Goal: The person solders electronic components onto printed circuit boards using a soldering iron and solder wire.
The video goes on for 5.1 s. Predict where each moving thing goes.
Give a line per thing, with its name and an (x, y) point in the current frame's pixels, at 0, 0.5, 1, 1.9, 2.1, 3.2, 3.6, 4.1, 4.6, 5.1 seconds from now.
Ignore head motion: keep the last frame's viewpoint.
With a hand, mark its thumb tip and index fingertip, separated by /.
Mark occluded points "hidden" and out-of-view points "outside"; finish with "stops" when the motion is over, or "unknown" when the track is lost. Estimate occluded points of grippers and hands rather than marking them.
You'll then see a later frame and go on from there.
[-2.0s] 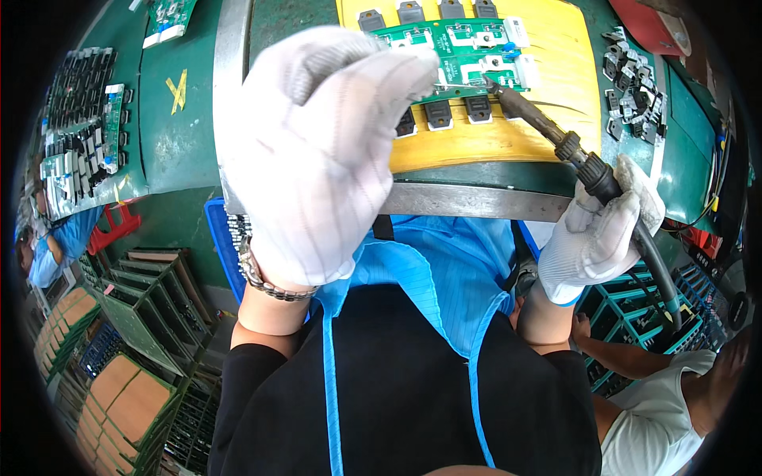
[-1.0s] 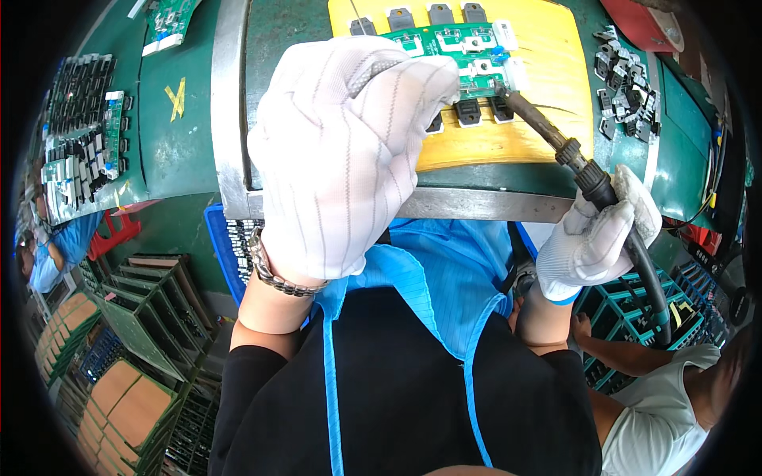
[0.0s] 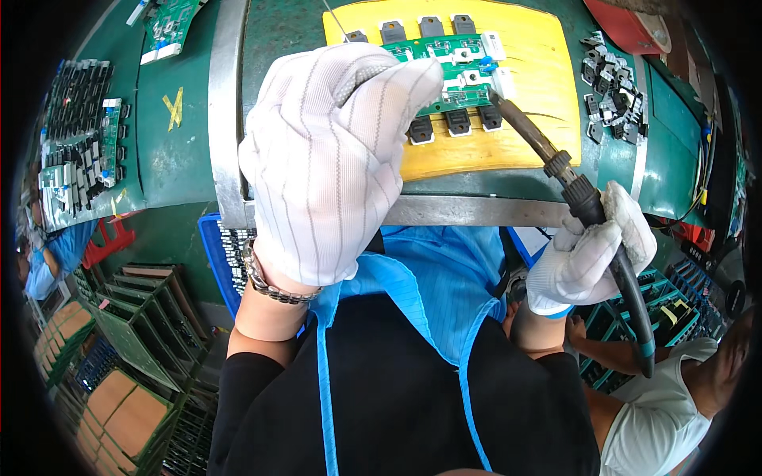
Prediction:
soldering iron with black handle: (586, 202) (587, 184) (585, 199) (593, 213) (595, 217) (542, 205) (537, 218) (680, 254) (698, 169) (687, 135)
thin silver solder wire: (337, 21) (338, 23) (357, 24) hidden hidden hidden (370, 20) (291, 28) (220, 50) outside
left hand: (390, 97)/(426, 72) (394, 94)/(423, 69) (400, 105)/(438, 79) (397, 84)/(424, 64) (399, 106)/(437, 66) (439, 92)/(441, 63) (408, 106)/(442, 69) (323, 102)/(352, 57) (250, 129)/(267, 98) (397, 159)/(335, 7)
right hand: (595, 224)/(607, 200) (608, 187)/(614, 179) (598, 214)/(606, 196) (611, 224)/(617, 195) (609, 241)/(624, 205) (544, 240)/(544, 197) (526, 239)/(533, 200) (676, 268)/(683, 254) (678, 114)/(692, 107) (692, 129)/(685, 113)

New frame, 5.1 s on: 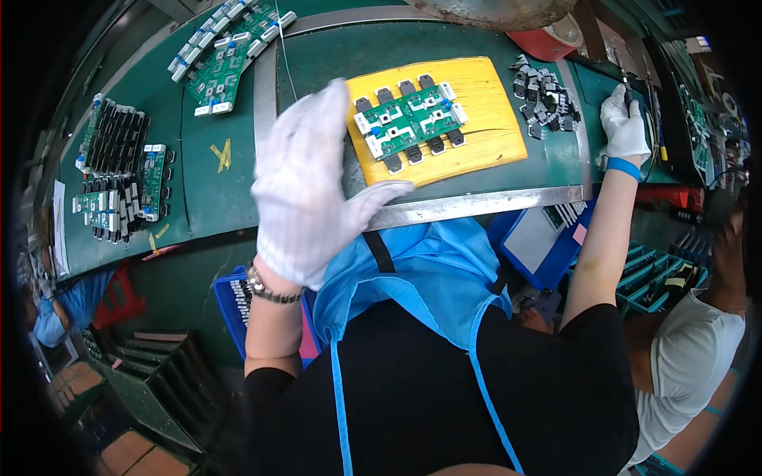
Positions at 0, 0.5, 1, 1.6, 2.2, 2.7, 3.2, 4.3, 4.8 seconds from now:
green circuit board with eight soldered transistors: (411, 121) (409, 121) (414, 136) (390, 88) (366, 78) (88, 211) (151, 178) stops
green circuit board with silver traces: (221, 75) (221, 75) (221, 75) (221, 75) (221, 75) (221, 75) (221, 75) (229, 156) (367, 120)
yellow rectangular pad: (435, 123) (435, 123) (435, 123) (435, 123) (435, 123) (435, 123) (435, 123) (410, 113) (411, 103)
left hand: (393, 179)/(348, 85) (401, 166)/(393, 93) (410, 198)/(430, 140) (286, 101)/(330, 86) (318, 123)/(333, 93) (122, 255)/(104, 231) (158, 214)/(153, 185) (181, 189)/(191, 163) (330, 146)/(332, 110)
right hand: (633, 100)/(624, 89) (598, 115)/(574, 95) (515, 132)/(504, 112) (533, 136)/(524, 118) (537, 132)/(529, 112) (535, 123)/(522, 106) (531, 125)/(520, 107) (437, 177)/(437, 88) (465, 99)/(501, 43)

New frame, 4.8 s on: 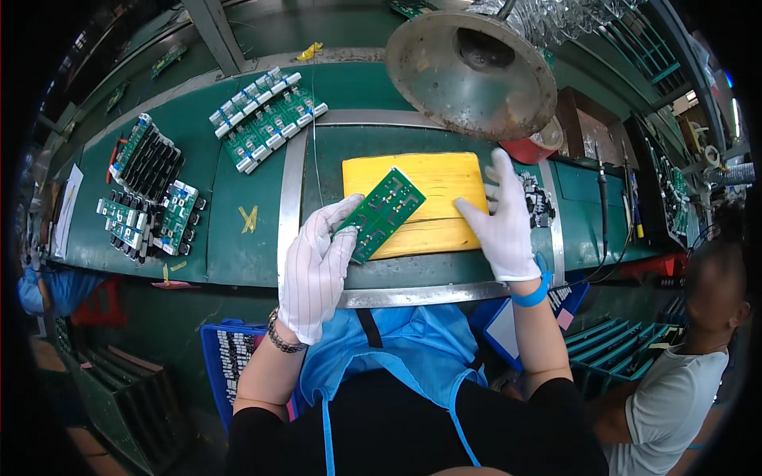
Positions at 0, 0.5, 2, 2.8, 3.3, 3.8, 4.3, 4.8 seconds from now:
green circuit board with silver traces: (380, 214) (394, 214) (443, 244) stops
yellow rectangular pad: (417, 203) (452, 138) (425, 164) stops
black transistor with metal tab: hidden hidden hidden (423, 191) (427, 214) stops
black transistor with metal tab: hidden hidden (514, 237) (508, 236) (470, 216) stops
left hand: (347, 231)/(353, 201) (383, 226)/(364, 181) (498, 225)/(510, 210) (420, 203)/(410, 184) (414, 221)/(417, 206) stops
right hand: (460, 201)/(495, 151) (483, 152)/(500, 137) (512, 245)/(520, 219) (509, 248)/(516, 233) (473, 225)/(476, 211) stops

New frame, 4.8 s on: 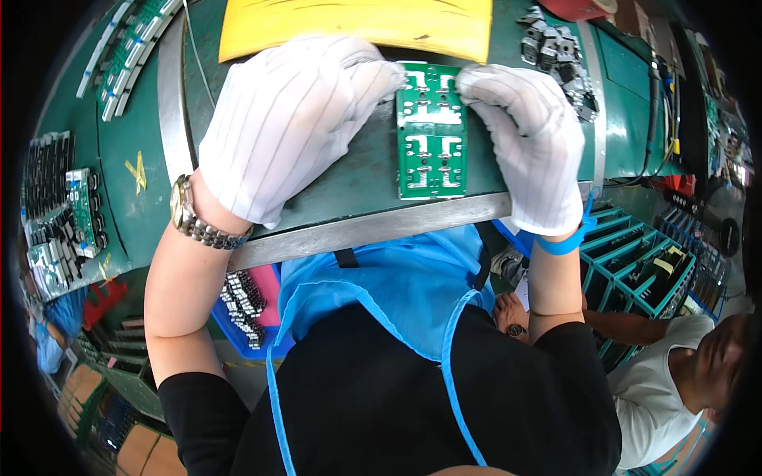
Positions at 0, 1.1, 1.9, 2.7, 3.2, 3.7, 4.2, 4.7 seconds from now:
black transistor with metal tab: (393, 80) (372, 81) stops
black transistor with metal tab: hidden hidden (529, 98) (382, 108) (380, 109) (383, 109) hidden hidden
black transistor with metal tab: hidden (555, 131) (531, 144) (467, 114) stops
left hand: (362, 99)/(383, 76) (538, 84)/(539, 73) (546, 84)/(552, 71) (373, 117)/(378, 81) (364, 123)/(375, 93) (360, 124)/(377, 95) (411, 106)/(429, 67) (507, 77)/(514, 56)
right hand: (475, 101)/(474, 87) (555, 142)/(565, 126) (541, 157)/(547, 145) (483, 138)/(477, 113) (480, 135)/(474, 113) (491, 131)/(477, 110) (547, 109)/(572, 83) (553, 139)/(566, 123)

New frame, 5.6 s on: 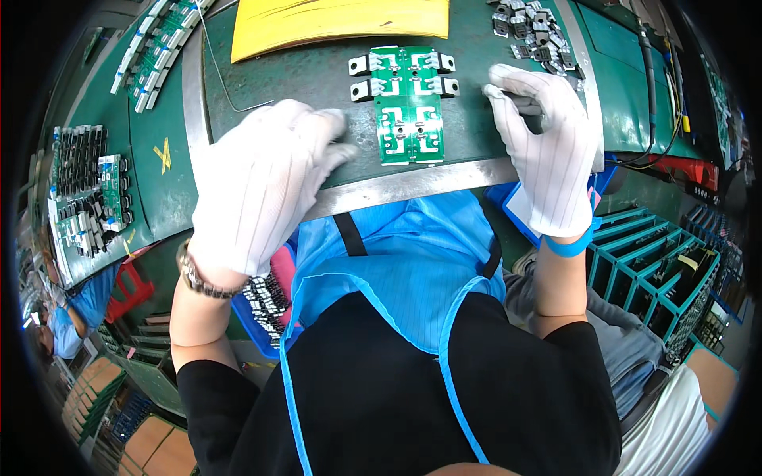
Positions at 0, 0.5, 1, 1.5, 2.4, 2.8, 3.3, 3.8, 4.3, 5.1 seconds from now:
black transistor with metal tab: hidden (348, 139) (375, 118) (375, 117) hidden hidden (369, 117) stops
black transistor with metal tab: (491, 87) (472, 100) (446, 112) (445, 114) hidden hidden (456, 112) stops
black transistor with metal tab: hidden hidden hidden hidden hidden hidden (395, 84) (326, 153) (319, 157) (349, 140)
left hand: (322, 148)/(327, 118) (330, 148)/(344, 120) (357, 133)/(369, 101) (355, 133)/(374, 104) (466, 119)/(489, 67) (517, 54)/(498, 38) (346, 74)/(387, 43) (314, 162)/(331, 120) (306, 169)/(322, 131) (334, 169)/(332, 110)
right hand: (497, 104)/(497, 78) (493, 120)/(489, 99) (467, 131)/(455, 107) (469, 133)/(450, 110) (569, 74)/(575, 65) (588, 88)/(592, 77) (552, 81)/(583, 71) (577, 89)/(586, 73) (592, 108)/(597, 65) (548, 108)/(546, 84)

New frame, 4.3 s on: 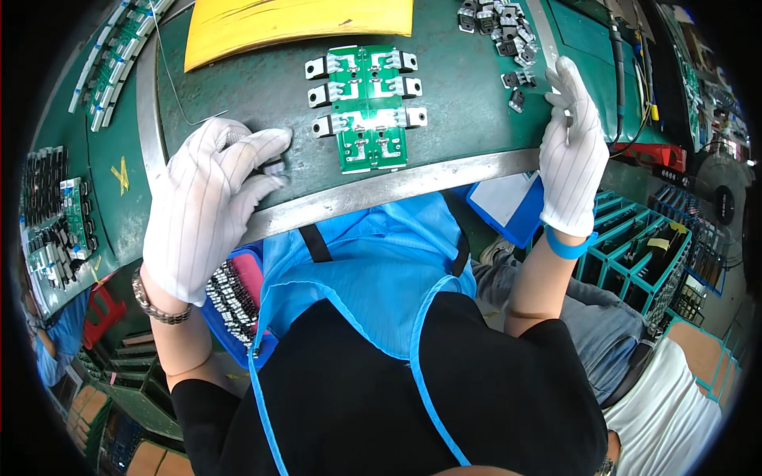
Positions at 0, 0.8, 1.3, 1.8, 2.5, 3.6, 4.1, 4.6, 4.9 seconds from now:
black transistor with metal tab: (275, 168) (305, 149) (305, 149) (294, 162) (327, 177) (402, 192) (352, 156) (436, 148) (467, 143)
black transistor with metal tab: (517, 100) (520, 95) (488, 102) (442, 131) (452, 132) stops
left hand: (262, 182)/(276, 140) (291, 180)/(285, 118) (284, 180)/(280, 137) (279, 170)/(289, 142) (316, 190)/(290, 169) (399, 271)/(388, 214) (326, 177)/(337, 150) (398, 168)/(427, 141) (437, 159)/(460, 138)
right hand: (559, 102)/(567, 60) (514, 105)/(513, 80) (469, 125)/(478, 95) (435, 154)/(425, 138) (432, 163)/(424, 134) (407, 262)/(413, 149) (488, 151)/(495, 86) (542, 149)/(548, 104) (566, 145)/(570, 106)

